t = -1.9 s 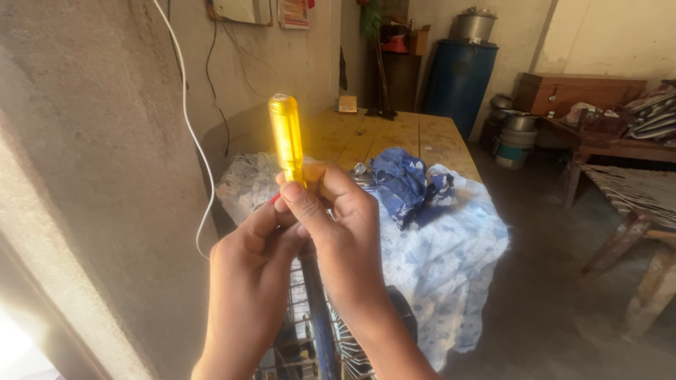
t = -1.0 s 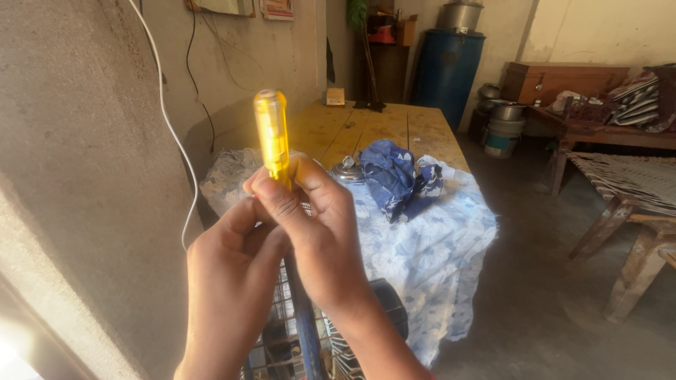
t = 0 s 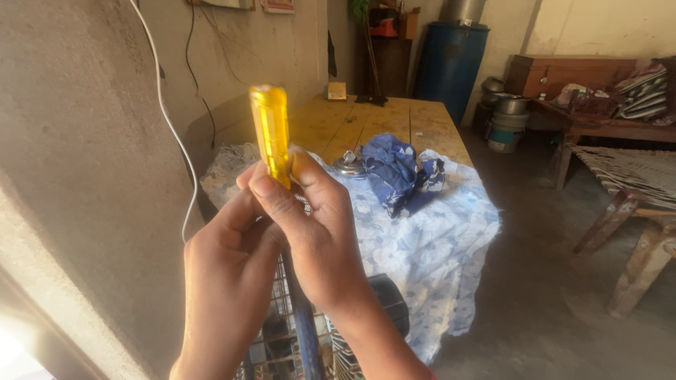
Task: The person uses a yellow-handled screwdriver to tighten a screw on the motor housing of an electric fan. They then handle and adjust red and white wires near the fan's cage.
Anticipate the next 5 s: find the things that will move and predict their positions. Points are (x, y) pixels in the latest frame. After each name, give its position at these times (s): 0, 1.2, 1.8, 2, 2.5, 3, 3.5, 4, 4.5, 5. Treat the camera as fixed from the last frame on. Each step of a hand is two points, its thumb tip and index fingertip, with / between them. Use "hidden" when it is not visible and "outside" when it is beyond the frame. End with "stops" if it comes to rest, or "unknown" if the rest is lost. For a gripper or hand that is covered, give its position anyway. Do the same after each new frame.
right hand: (263, 178)/(251, 188) (264, 177)/(251, 187) (269, 175)/(255, 186) (263, 180)/(251, 186) (269, 177)/(254, 186) (271, 174)/(251, 187) (274, 170)/(256, 192) (272, 174)/(250, 185) (267, 178)/(253, 189) (262, 180)/(252, 188)

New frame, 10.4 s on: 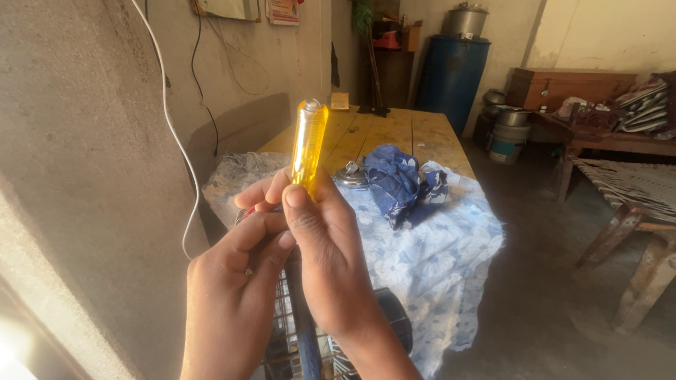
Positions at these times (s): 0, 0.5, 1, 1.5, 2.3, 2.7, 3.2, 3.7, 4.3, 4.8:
yellow-handled screwdriver: (302, 182) (291, 180) (284, 181) (279, 179) (277, 176) (276, 179) (283, 177) (286, 178) (315, 188) (350, 185)
left hand: (290, 234)/(293, 220) (288, 235)/(287, 218) (290, 234)/(284, 202) (290, 238)/(280, 193) (287, 236)/(287, 203) (290, 239)/(291, 211) (291, 236)/(291, 213) (289, 244)/(289, 216) (294, 239)/(293, 222) (311, 243)/(307, 221)
right hand: (297, 187)/(269, 202) (292, 190)/(264, 207) (279, 196)/(261, 213) (274, 199)/(254, 203) (267, 201)/(254, 206) (266, 204)/(255, 212) (271, 205)/(261, 207) (267, 205)/(262, 206) (288, 191)/(269, 199) (332, 170)/(306, 188)

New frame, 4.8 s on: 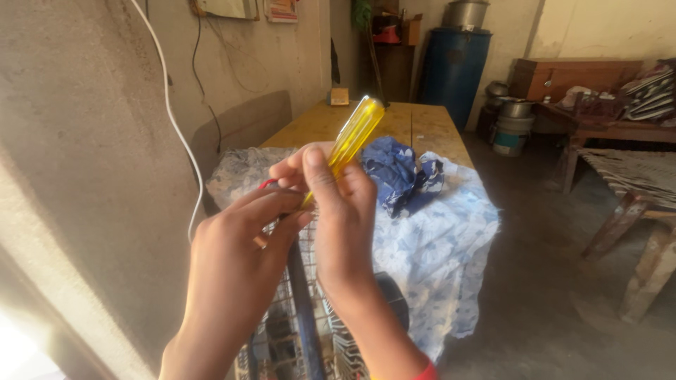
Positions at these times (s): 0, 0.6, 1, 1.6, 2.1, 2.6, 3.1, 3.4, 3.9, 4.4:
yellow-handled screwdriver: (336, 164) (325, 163) (311, 156) (332, 158) (375, 188) (415, 249) (416, 296) (389, 295) (374, 302) (372, 305)
left hand: (301, 221)/(298, 201) (297, 211)/(292, 205) (296, 206)/(290, 190) (301, 207)/(299, 194) (350, 246)/(339, 231) (382, 285)/(375, 259) (395, 316)/(393, 294) (366, 319)/(372, 292) (360, 329)/(342, 305) (384, 312)/(379, 303)
right hand: (317, 149)/(294, 167) (298, 154)/(282, 168) (290, 157)/(272, 166) (311, 152)/(307, 132) (354, 183)/(369, 139) (399, 240)/(425, 199) (419, 281)/(439, 255) (393, 284)/(414, 258) (374, 289)/(389, 275) (412, 289)/(403, 267)

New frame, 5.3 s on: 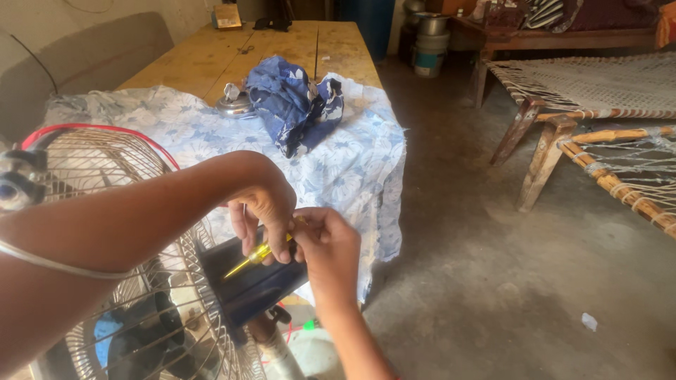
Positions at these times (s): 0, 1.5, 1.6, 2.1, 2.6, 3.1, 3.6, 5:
yellow-handled screwdriver: (265, 249) (254, 248) (254, 247) (261, 251) (265, 251) (249, 244) (253, 246) (256, 245)
left hand: (283, 261)/(276, 256) (241, 224)/(251, 220) (261, 203)/(253, 199) (287, 186)/(267, 188) (263, 204)/(260, 203) (298, 194)/(288, 194) (307, 186)/(298, 193) (302, 188)/(291, 192)
right hand: (290, 223)/(291, 218) (264, 252)/(257, 248) (263, 251)/(256, 247) (262, 263)/(254, 259) (269, 265)/(247, 240) (252, 246)/(251, 246) (267, 242)/(269, 243) (261, 244)/(262, 247)

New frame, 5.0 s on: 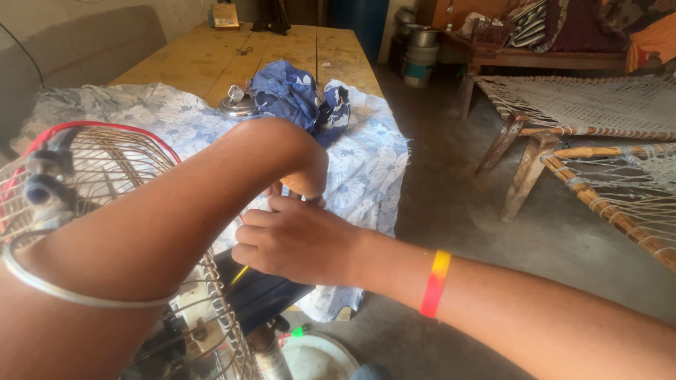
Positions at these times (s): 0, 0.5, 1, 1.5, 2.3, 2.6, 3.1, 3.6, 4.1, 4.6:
yellow-handled screwdriver: (259, 255) (264, 262) (262, 263) (261, 260) (260, 255) (257, 249) (262, 250) (266, 254) (272, 250) (266, 258)
left hand: (306, 197)/(293, 201) (302, 210)/(293, 214) (318, 211)/(294, 212) (334, 210)/(299, 195) (324, 173)/(314, 166) (321, 168)/(309, 169) (310, 177)/(304, 172) (315, 194)/(296, 206) (297, 213)/(302, 210) (245, 247)/(248, 231)
right hand: (264, 255)/(264, 258) (258, 284)/(264, 265) (255, 280)/(258, 261) (255, 267)/(249, 265) (254, 259)/(250, 265) (265, 261)/(249, 255) (271, 255)/(264, 251) (275, 262)/(272, 248) (279, 259)/(269, 246) (272, 268)/(262, 253)

